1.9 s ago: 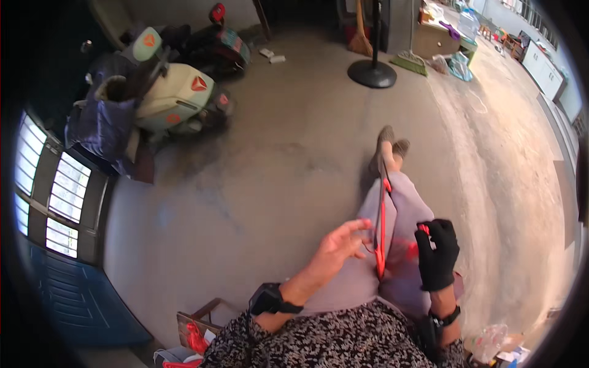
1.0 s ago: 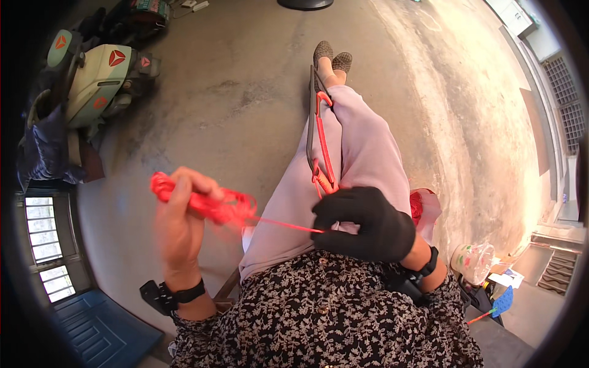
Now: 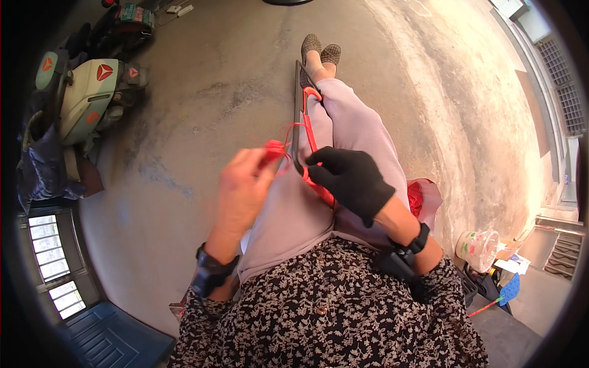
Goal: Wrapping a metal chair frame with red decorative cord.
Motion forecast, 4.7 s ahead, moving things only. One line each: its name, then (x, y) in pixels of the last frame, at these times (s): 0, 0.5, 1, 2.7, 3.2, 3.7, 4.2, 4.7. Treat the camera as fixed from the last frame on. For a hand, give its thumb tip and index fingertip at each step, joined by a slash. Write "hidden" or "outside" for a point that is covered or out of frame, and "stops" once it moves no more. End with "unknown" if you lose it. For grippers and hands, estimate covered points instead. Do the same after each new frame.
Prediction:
red cord bundle: (273, 152) (375, 185) (332, 216) (296, 180) (206, 171) (189, 162) (299, 164) (407, 151)
left hand: (267, 159)/(265, 152) (286, 196)/(306, 193) (273, 220)/(282, 225) (307, 183)/(305, 172) (198, 153)/(198, 151) (180, 153)/(186, 150) (304, 177)/(303, 159) (287, 207)/(302, 191)
right hand: (316, 169)/(314, 168) (352, 179)/(348, 180) (311, 185)/(316, 183) (328, 206)/(325, 207) (332, 172)/(324, 167) (354, 158)/(346, 156) (311, 169)/(310, 157) (434, 130)/(406, 111)

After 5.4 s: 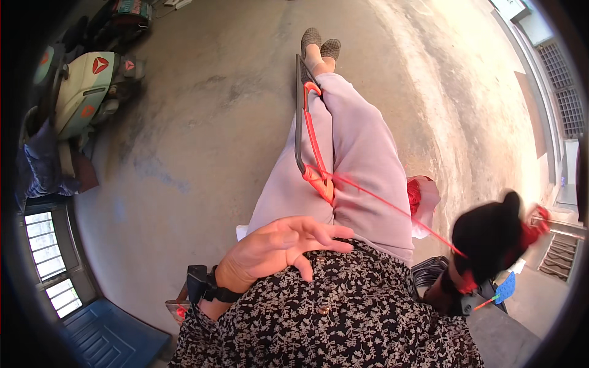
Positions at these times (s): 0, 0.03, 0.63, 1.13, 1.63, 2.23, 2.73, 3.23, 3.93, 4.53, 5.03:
red cord bundle: (526, 234) (541, 242) (362, 177) (312, 177) (318, 136) (145, 270) (275, 187) (229, 151) (274, 139) (291, 126) (314, 159)
left hand: (288, 223)/(323, 231) (293, 227)/(331, 234) (238, 220)/(252, 223) (251, 272)/(257, 274) (286, 167)/(292, 150) (96, 241)/(113, 250) (293, 183)/(285, 175) (246, 153)/(244, 145) (291, 173)/(292, 169) (286, 137)/(285, 126) (296, 176)/(299, 169)
right hand: (493, 213)/(467, 190) (504, 227)/(484, 201) (350, 184)/(351, 166) (304, 193)/(316, 179) (321, 145)/(320, 136) (279, 195)/(272, 160) (351, 265)/(340, 266) (378, 137)/(375, 121) (309, 168)/(304, 156) (333, 199)/(333, 192) (315, 161)/(314, 166)

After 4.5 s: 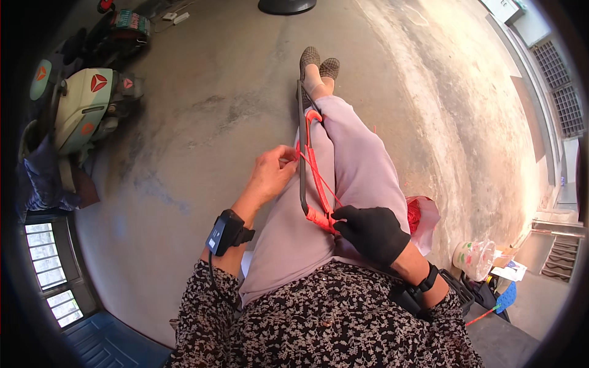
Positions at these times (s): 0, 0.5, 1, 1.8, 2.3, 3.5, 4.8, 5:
red cord bundle: (297, 152) (322, 190) (409, 285) (308, 222) (299, 227) (309, 226) stops
metal chair frame partly wrapped in red: (310, 158) (310, 158) (310, 158) (295, 163) (288, 162) (296, 161) stops
left hand: (293, 162)/(291, 151) (303, 205)/(306, 198) (230, 221)/(269, 216) (261, 213)/(265, 203) (279, 216)/(280, 211) (300, 216)/(296, 223) (301, 221)/(298, 224) (297, 226)/(294, 224)
right hand: (339, 228)/(339, 220) (323, 192)/(321, 195) (408, 237)/(389, 235) (310, 227)/(317, 221) (308, 227)/(309, 223) (314, 225)/(318, 220) stops

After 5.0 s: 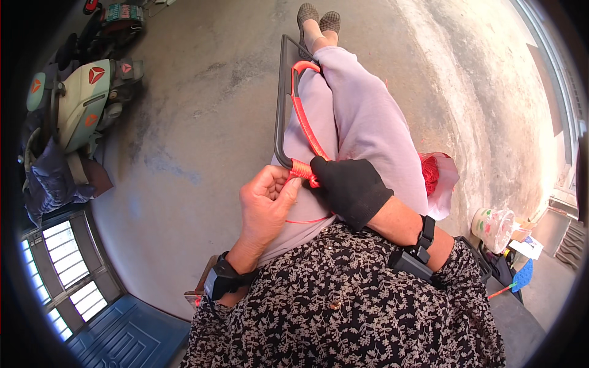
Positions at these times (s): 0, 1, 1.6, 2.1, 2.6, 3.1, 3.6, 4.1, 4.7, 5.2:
red cord bundle: (314, 182) (316, 181) (385, 135) (347, 146) (349, 147) (378, 140) (264, 146) (167, 192) (272, 179) (309, 144)
metal chair frame partly wrapped in red: (294, 110) (295, 108) (283, 117) (300, 110) stops
left hand: (298, 180)/(295, 179) (297, 172)/(296, 179) (234, 163)/(258, 157) (319, 179)/(315, 176) (319, 171)/(313, 172) (290, 155)/(298, 149) (263, 147)/(272, 142) (168, 182)/(185, 181) (295, 165)/(288, 145) (289, 157)/(290, 142)
right hand: (321, 181)/(325, 175) (320, 181)/(327, 175) (388, 96)/(373, 97) (335, 136)/(336, 131) (342, 136)/(343, 127) (366, 112)/(372, 105) (340, 127)/(346, 96) (321, 219)/(315, 207) (366, 170)/(362, 177) (318, 146)/(316, 136)

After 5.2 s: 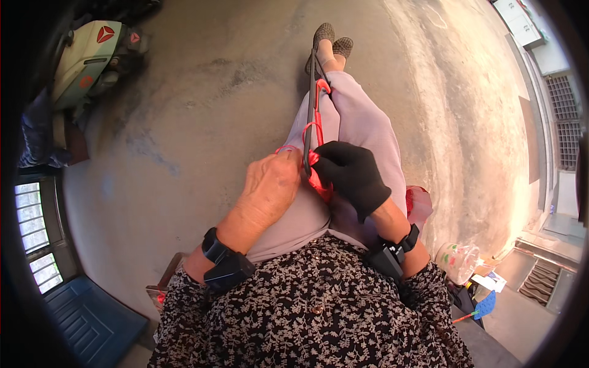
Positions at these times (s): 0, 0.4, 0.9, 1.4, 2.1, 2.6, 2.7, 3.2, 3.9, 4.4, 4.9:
red cord bundle: (311, 158) (395, 278) (333, 215) (362, 138) (200, 213) (293, 178) (295, 163) (307, 167) (318, 182) (421, 139) (323, 164)
left hand: (290, 167)/(294, 152) (285, 183)/(317, 183) (267, 219)/(273, 227) (291, 161)/(301, 143) (198, 202)/(208, 182) (313, 186)/(304, 168) (301, 178)/(290, 161) (290, 149)/(292, 148) (280, 189)/(284, 188) (280, 199)/(305, 195) (299, 174)/(305, 151)
right hand: (320, 162)/(319, 152) (409, 216)/(385, 215) (309, 179)/(309, 176) (352, 136)/(352, 126) (302, 197)/(296, 182) (342, 205)/(334, 209) (354, 171)/(340, 167) (329, 175)/(329, 160) (306, 191)/(307, 177) (432, 120)/(418, 114) (319, 169)/(326, 137)

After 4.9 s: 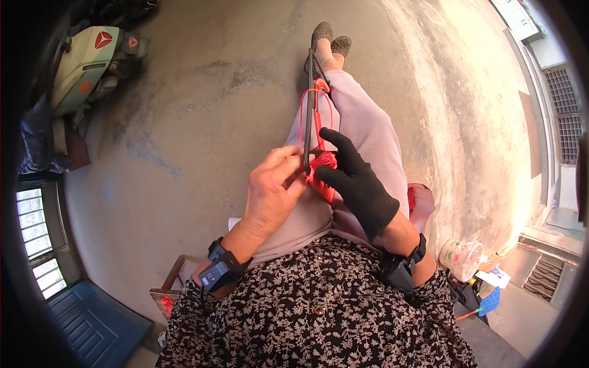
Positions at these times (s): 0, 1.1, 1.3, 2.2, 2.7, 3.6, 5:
red cord bundle: (322, 164) (295, 175) (279, 163) (319, 166) (436, 247) (348, 142) (302, 183)
left hand: (299, 175)/(303, 152) (314, 181)/(306, 159) (299, 182)/(295, 161) (299, 161)/(301, 156) (229, 142)/(276, 141) (289, 164)/(298, 143) (322, 182)/(312, 173)
right hand: (317, 169)/(324, 136) (348, 201)/(345, 206) (361, 154)/(354, 147) (324, 174)/(320, 156) (425, 217)/(408, 191) (352, 147)/(350, 138) (370, 196)/(353, 200)

